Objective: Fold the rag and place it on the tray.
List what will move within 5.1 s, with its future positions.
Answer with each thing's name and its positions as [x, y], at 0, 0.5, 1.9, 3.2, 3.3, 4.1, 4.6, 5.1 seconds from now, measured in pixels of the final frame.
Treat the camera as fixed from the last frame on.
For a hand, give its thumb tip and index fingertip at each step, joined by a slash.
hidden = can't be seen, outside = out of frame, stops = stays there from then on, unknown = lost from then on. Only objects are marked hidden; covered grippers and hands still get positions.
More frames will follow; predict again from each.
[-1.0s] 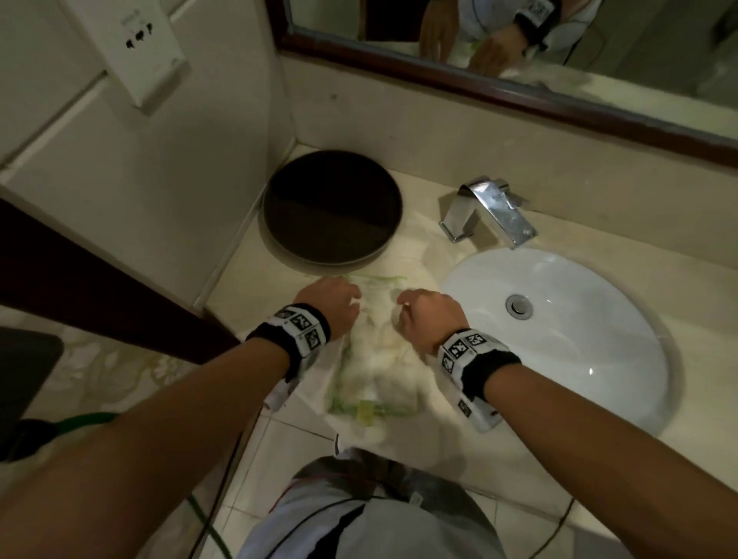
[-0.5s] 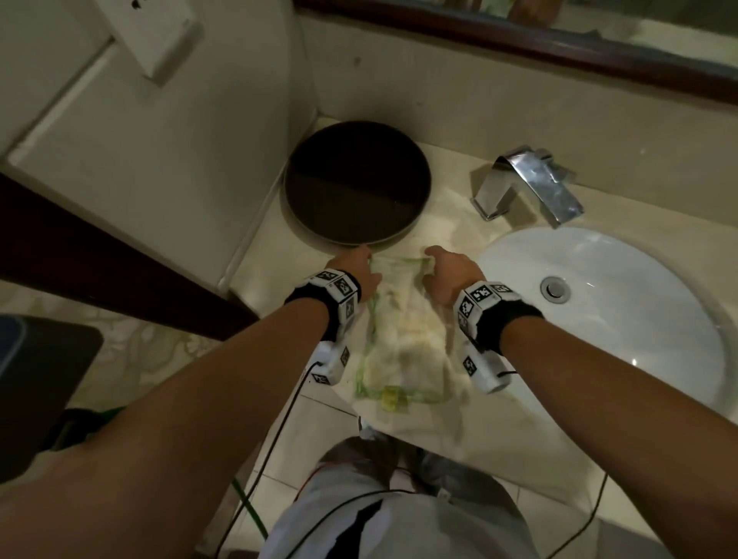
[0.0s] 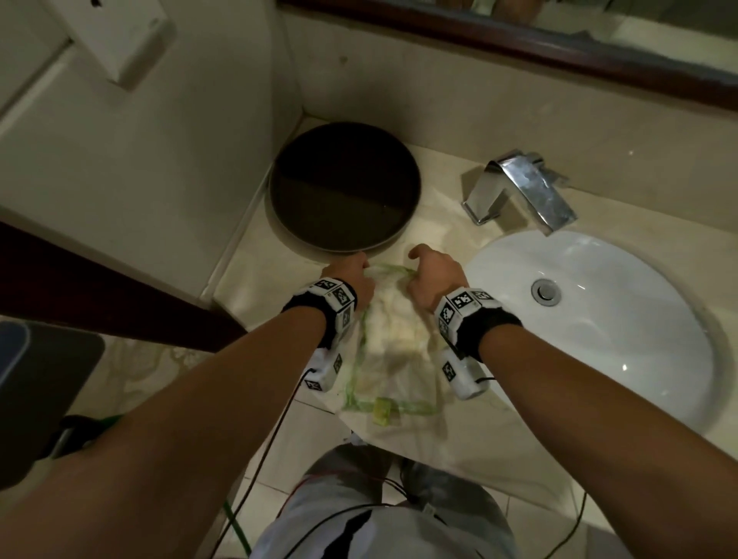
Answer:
pale rag with green trim: [392, 342] [397, 317] [398, 353] [410, 367] [410, 368] [385, 250] [353, 200] [348, 183]
left hand: [375, 280]/[367, 274] [382, 254]/[376, 243] [383, 357]/[384, 317] [382, 359]/[379, 344] [381, 362]/[379, 346] [358, 227]/[332, 209] [338, 205]/[321, 175] [321, 191]/[321, 149]
right hand: [411, 281]/[414, 252] [428, 262]/[430, 239] [420, 355]/[412, 322] [442, 353]/[437, 341] [442, 354]/[436, 339] [411, 224]/[425, 211] [373, 181]/[383, 176] [360, 177]/[387, 153]

